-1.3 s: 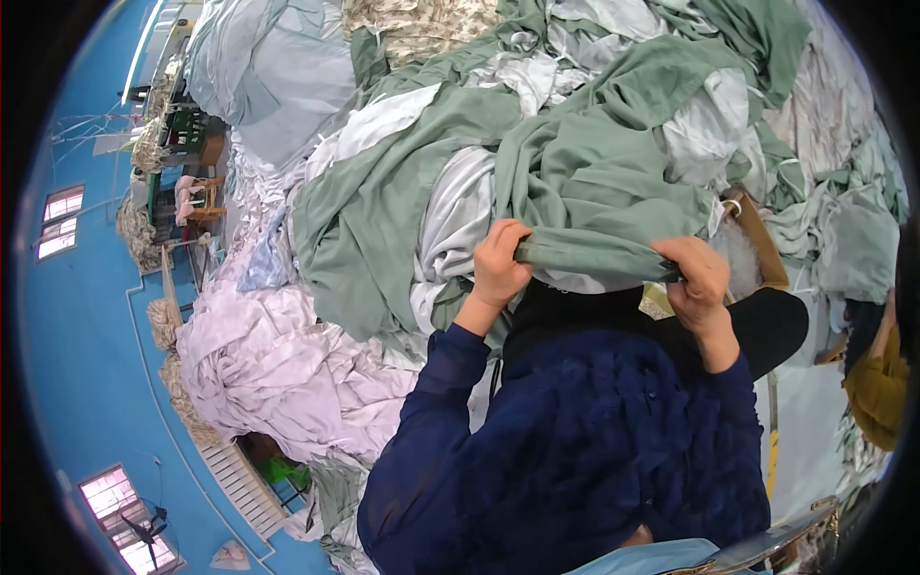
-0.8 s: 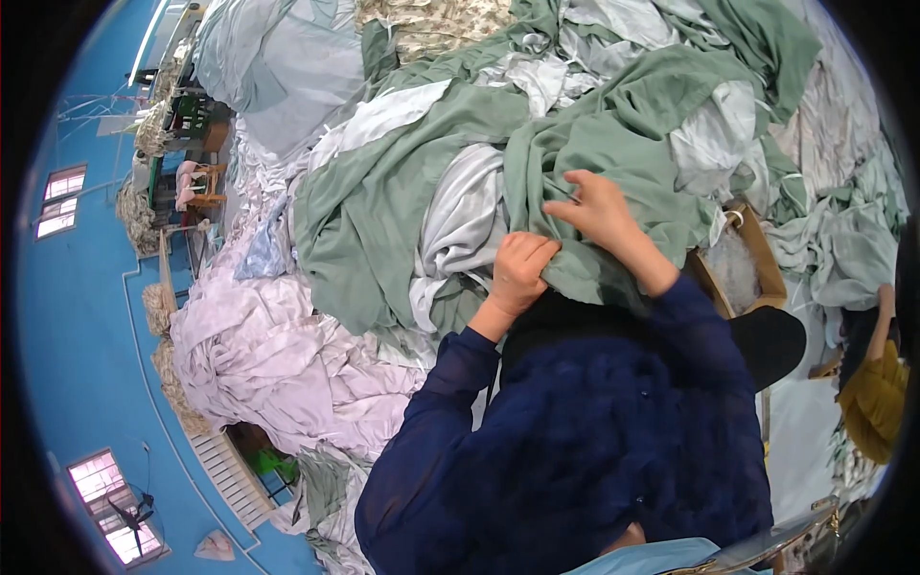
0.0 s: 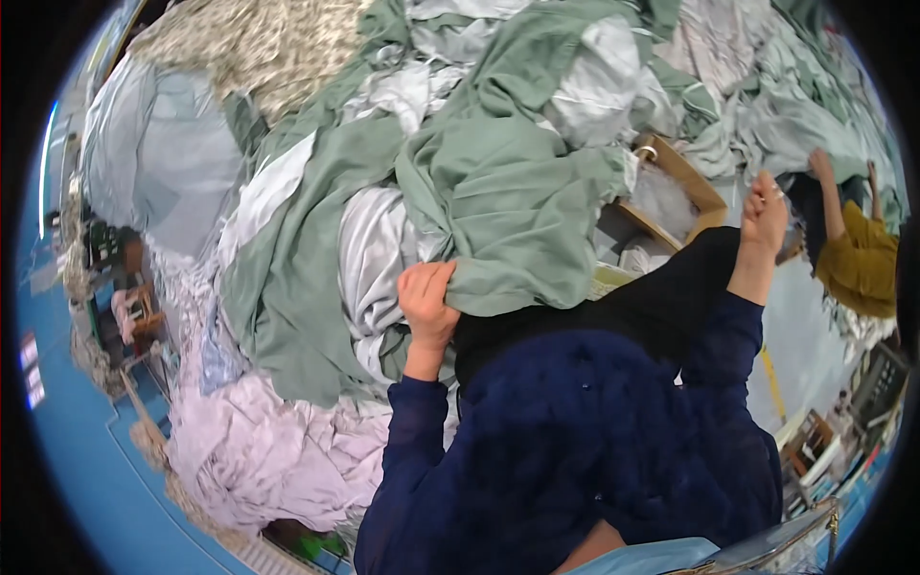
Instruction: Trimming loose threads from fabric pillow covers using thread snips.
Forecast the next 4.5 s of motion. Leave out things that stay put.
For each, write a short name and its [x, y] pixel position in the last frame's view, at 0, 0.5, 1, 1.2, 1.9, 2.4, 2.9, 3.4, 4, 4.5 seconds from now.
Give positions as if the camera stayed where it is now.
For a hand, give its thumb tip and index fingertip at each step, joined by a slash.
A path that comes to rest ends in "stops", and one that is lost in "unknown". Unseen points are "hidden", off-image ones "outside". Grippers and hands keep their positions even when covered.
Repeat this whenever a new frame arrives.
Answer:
green and white pillow cover: [510, 201] [521, 198] [534, 190] [536, 180] [513, 162] [530, 183] [535, 169] [534, 170] [547, 182] [548, 177]
black thread snips: [775, 193] [801, 198] [822, 203] [801, 202] [629, 214] [644, 171] [538, 222] [646, 179] [641, 243] [658, 222]
left hand: [452, 287]/[454, 268] [510, 304]/[533, 286] [464, 183]/[469, 162] [457, 179]/[463, 171] [370, 209]/[369, 208] [460, 243]/[462, 255] [503, 240]/[506, 251] [508, 235]/[506, 249] [507, 221]/[504, 235] [568, 284]/[574, 271]
right hand: [760, 172]/[758, 178] [830, 170]/[834, 183] [821, 182]/[817, 167] [777, 178]/[778, 170] [601, 229]/[604, 227] [627, 182]/[627, 187] [519, 246]/[525, 248] [621, 193]/[617, 203] [626, 268]/[630, 270] [634, 238]/[636, 248]

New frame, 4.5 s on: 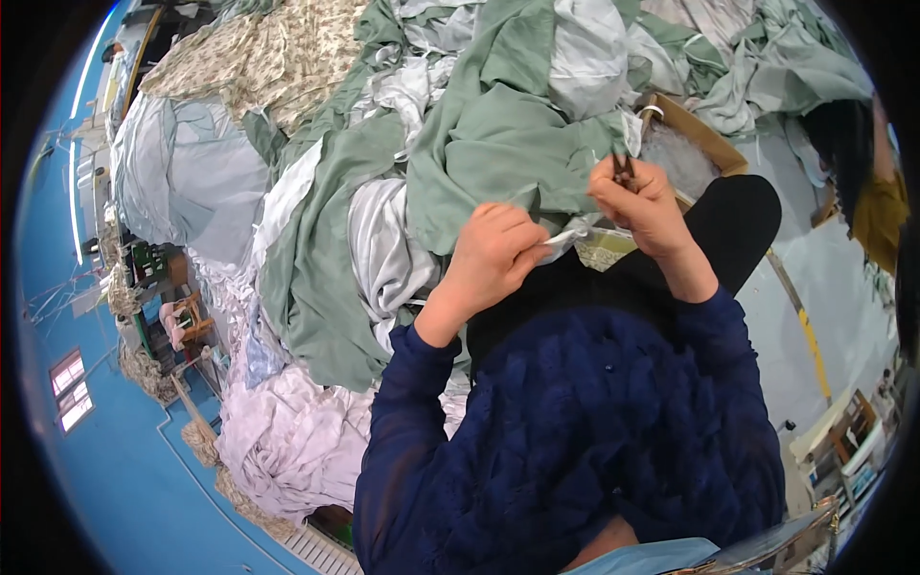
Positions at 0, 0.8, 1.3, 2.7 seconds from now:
green and white pillow cover: [503, 144] [507, 153] [510, 159] [521, 123]
black thread snips: [624, 170] [696, 198] [788, 162] [767, 123]
left hand: [541, 249]/[545, 234] [534, 263]/[544, 253] [519, 250]/[523, 245] [477, 201]/[481, 201]
right hand: [597, 190]/[605, 202] [685, 192]/[680, 201] [775, 147]/[771, 150] [756, 130]/[746, 122]

